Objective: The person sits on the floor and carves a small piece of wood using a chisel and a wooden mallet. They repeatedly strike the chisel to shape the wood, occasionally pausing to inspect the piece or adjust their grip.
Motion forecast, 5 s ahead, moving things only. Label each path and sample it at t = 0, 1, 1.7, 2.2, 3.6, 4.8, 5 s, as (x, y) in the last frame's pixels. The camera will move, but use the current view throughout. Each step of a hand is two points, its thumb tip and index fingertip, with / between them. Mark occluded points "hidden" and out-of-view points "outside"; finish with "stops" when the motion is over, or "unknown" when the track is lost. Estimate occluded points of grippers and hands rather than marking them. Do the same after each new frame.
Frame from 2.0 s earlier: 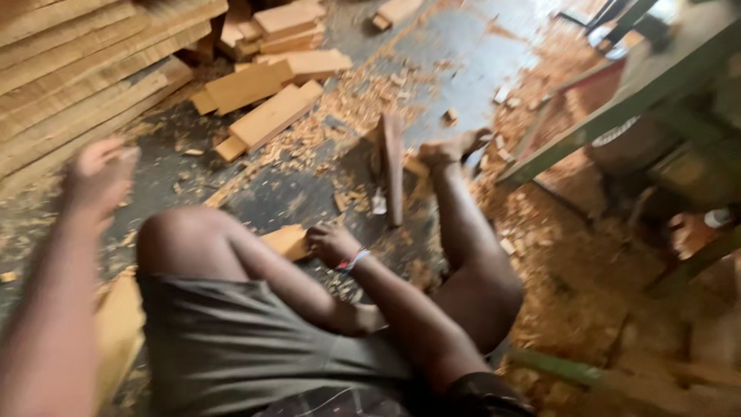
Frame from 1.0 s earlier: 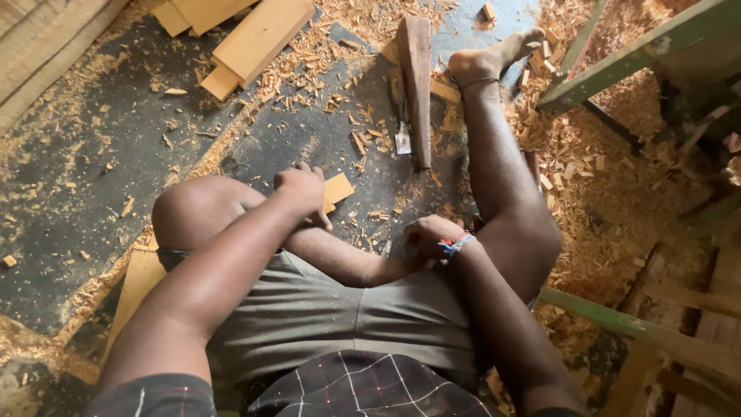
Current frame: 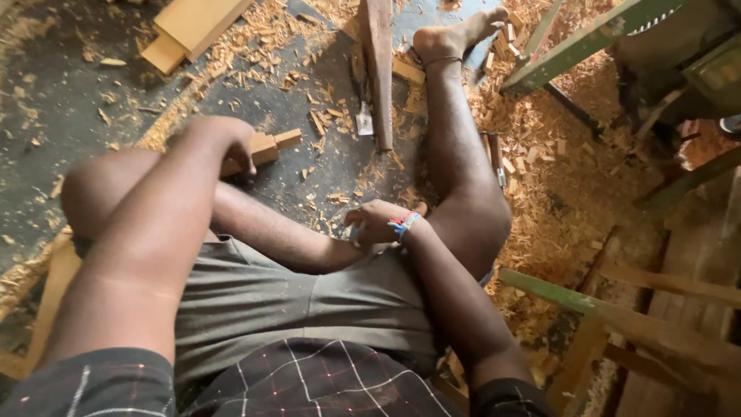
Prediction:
light wooden piece with tenon ends: (251, 154) (297, 143) (297, 145) (268, 128) (353, 131) (300, 133) (301, 134)
left hand: (254, 162)/(260, 140) (254, 121)/(251, 121) (256, 107)/(272, 114) (185, 90)/(213, 78) (287, 103)/(292, 88) (241, 104)/(257, 104) (237, 99)/(262, 109)
right hand: (363, 241)/(349, 226) (355, 172)/(359, 166) (327, 199)/(320, 186) (343, 180)/(336, 157) (426, 150)/(435, 152) (367, 166)/(384, 159) (367, 165)/(385, 157)

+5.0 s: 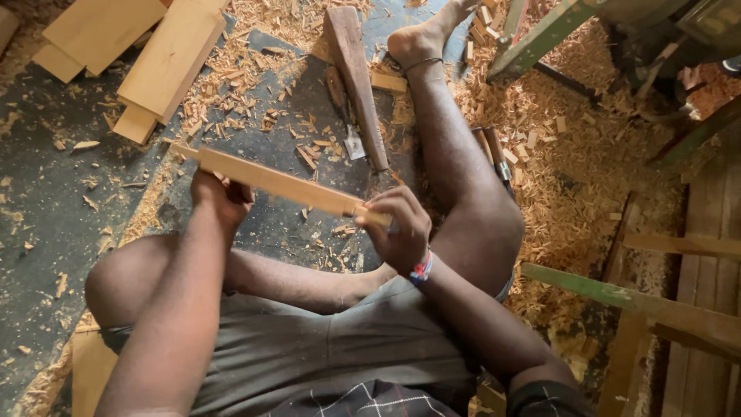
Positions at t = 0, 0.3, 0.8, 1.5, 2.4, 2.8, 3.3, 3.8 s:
light wooden piece with tenon ends: (278, 184) (292, 173) (292, 175) (279, 183) (287, 175) (260, 175) (218, 192) (242, 177)
left hand: (201, 151)/(231, 154) (205, 145)/(232, 155) (276, 160)/(264, 159) (280, 153)/(285, 153) (307, 175)/(267, 135) (205, 150)/(239, 133) (220, 154)/(247, 149) (205, 167)/(232, 162)
right hand: (357, 218)/(375, 207) (371, 191)/(371, 189) (354, 202)/(350, 214) (335, 216)/(345, 241) (332, 223)/(324, 234) (330, 218)/(338, 212) (287, 308)/(286, 266) (333, 219)/(329, 211)

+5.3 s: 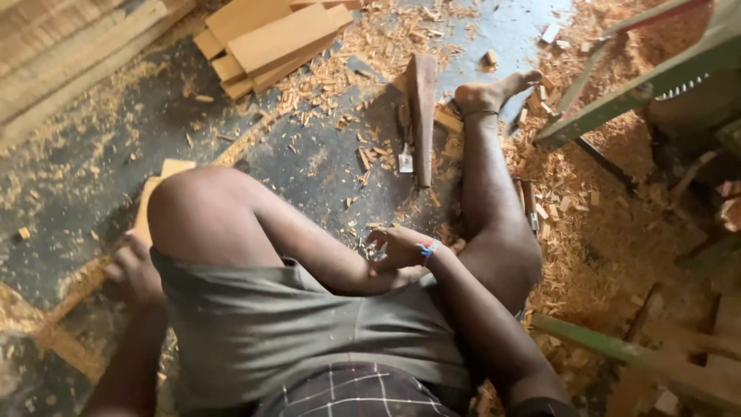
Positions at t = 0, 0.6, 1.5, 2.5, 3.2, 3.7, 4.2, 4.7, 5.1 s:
light wooden piece with tenon ends: (148, 206) (276, 166) (351, 197) (320, 186) (329, 185) (309, 183) stops
wide chisel with wooden handle: (392, 89) (392, 89) (392, 89) (392, 89) (386, 131) (359, 96) (344, 41) (363, 67) (363, 71)
dark tapered wooden mallet: (423, 116) (423, 116) (423, 116) (423, 116) (423, 116) (423, 116) (405, 100) (430, 121) (491, 149)
left hand: (175, 261)/(131, 247) (159, 231)/(137, 229) (338, 188)/(332, 169) (335, 191)/(311, 178) (342, 201)/(316, 157) (355, 146)/(347, 126) (354, 94)/(344, 104) (370, 128)/(359, 122) (370, 135)/(364, 126)
right hand: (375, 270)/(370, 241) (386, 254)/(391, 243) (379, 255)/(380, 239) (385, 156)/(389, 143) (376, 175)/(388, 163) (353, 169)/(361, 149) (397, 152)/(416, 139) (422, 131)/(421, 136) (442, 113)/(447, 116)

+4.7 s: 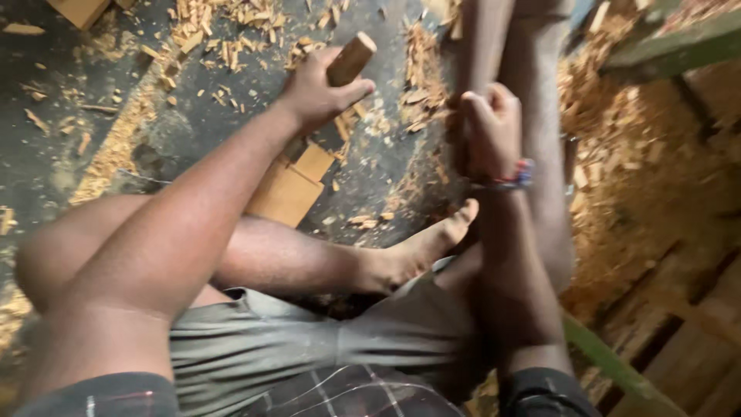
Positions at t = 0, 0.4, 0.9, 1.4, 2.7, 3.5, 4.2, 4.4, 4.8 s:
wide chisel with wooden handle: (340, 75) (351, 80) (327, 81) (334, 94) (338, 94) (330, 96) (326, 93) (321, 95) (318, 95)
dark tapered wooden mallet: (486, 46) (581, 158) (433, 57) (413, 57) (514, 47) (569, 46) (595, 54) (595, 58) (365, 54)
left hand: (374, 86)/(357, 65) (375, 93)/(367, 65) (354, 95)/(348, 67) (359, 103)/(342, 62) (364, 109)/(351, 76) (355, 111)/(348, 77) (353, 107)/(337, 79) (351, 105)/(334, 75) (342, 108)/(330, 74)
right hand: (466, 94)/(463, 101) (509, 102)/(517, 101) (459, 131)/(480, 122) (459, 145)/(484, 125) (472, 125)/(496, 93) (500, 109)/(529, 82) (531, 103)/(554, 89) (531, 102)/(559, 86) (434, 140)/(447, 127)

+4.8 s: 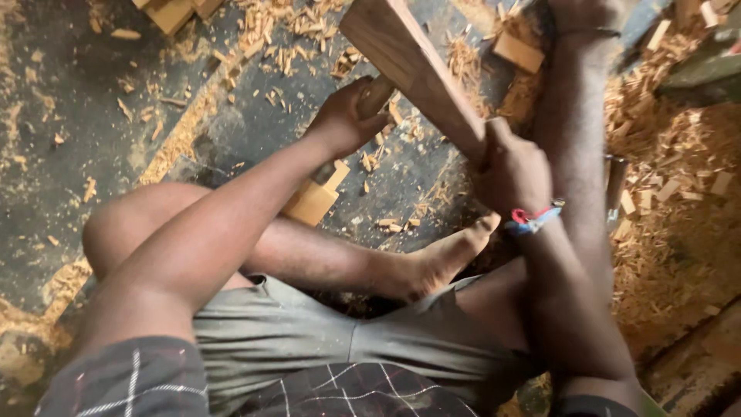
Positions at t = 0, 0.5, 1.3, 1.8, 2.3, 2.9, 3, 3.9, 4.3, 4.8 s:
wide chisel with wooden handle: (372, 102) (350, 50) (304, 121) (328, 146) (335, 145) (342, 138) (345, 131) (333, 143) (342, 135) (343, 143)
dark tapered wooden mallet: (415, 72) (441, 55) (416, 157) (408, 163) (408, 160) (406, 161) (409, 165) (462, 190) (401, 169) (400, 162)
left hand: (392, 116)/(384, 85) (389, 70)/(382, 43) (343, 138)/(322, 136) (361, 161)/(338, 156) (364, 163)/(342, 156) (368, 159)/(351, 153) (371, 154)/(354, 144) (363, 164)/(342, 162) (366, 152)/(350, 146) (366, 156)/(350, 147)
right hand: (478, 153)/(491, 141) (455, 155)/(480, 134) (430, 236)/(431, 222) (389, 250)/(401, 244) (388, 249)/(392, 234) (388, 247)/(396, 236) (391, 248)/(397, 251) (404, 278)/(408, 293) (384, 265)/(388, 277) (375, 263)/(385, 260)

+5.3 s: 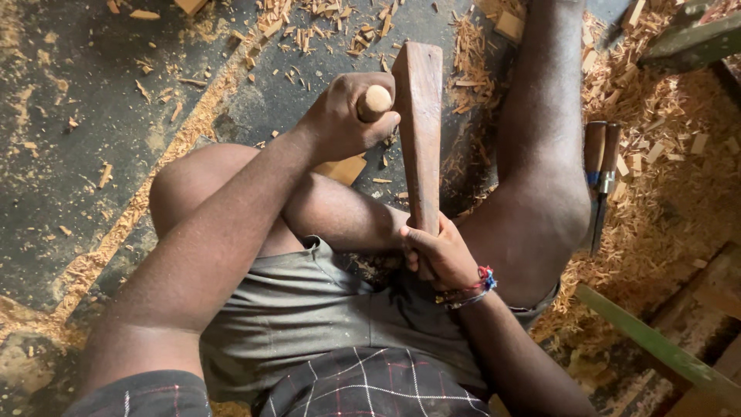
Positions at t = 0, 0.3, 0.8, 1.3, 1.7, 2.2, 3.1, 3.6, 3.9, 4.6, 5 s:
wide chisel with wooden handle: (373, 104) (370, 102) (373, 104) (378, 104) (371, 101) (371, 99) (371, 103) (369, 102) (368, 104) (334, 85) (360, 106)
dark tapered wooden mallet: (421, 137) (421, 139) (420, 140) (420, 141) (418, 140) (417, 140) (417, 141) (639, 111) outside (462, 83) (556, 83)
left hand: (395, 118)/(380, 111) (392, 116)/(374, 114) (394, 119)/(378, 116) (395, 118)/(384, 119) (392, 117)/(375, 114) (389, 116)/(375, 114) (391, 117)/(376, 116) (388, 117)/(374, 116) (391, 118)/(374, 116) (366, 104)/(353, 100) (379, 123)/(368, 119)
right hand: (402, 229)/(411, 227) (402, 230)/(410, 227) (402, 232)/(410, 227) (400, 232)/(408, 227) (399, 231)/(407, 225) (399, 230)/(406, 225) (400, 231)/(407, 224) (509, 216)/(521, 216) (664, 211)/(693, 197) (471, 208)/(489, 188) (487, 199)/(501, 192)

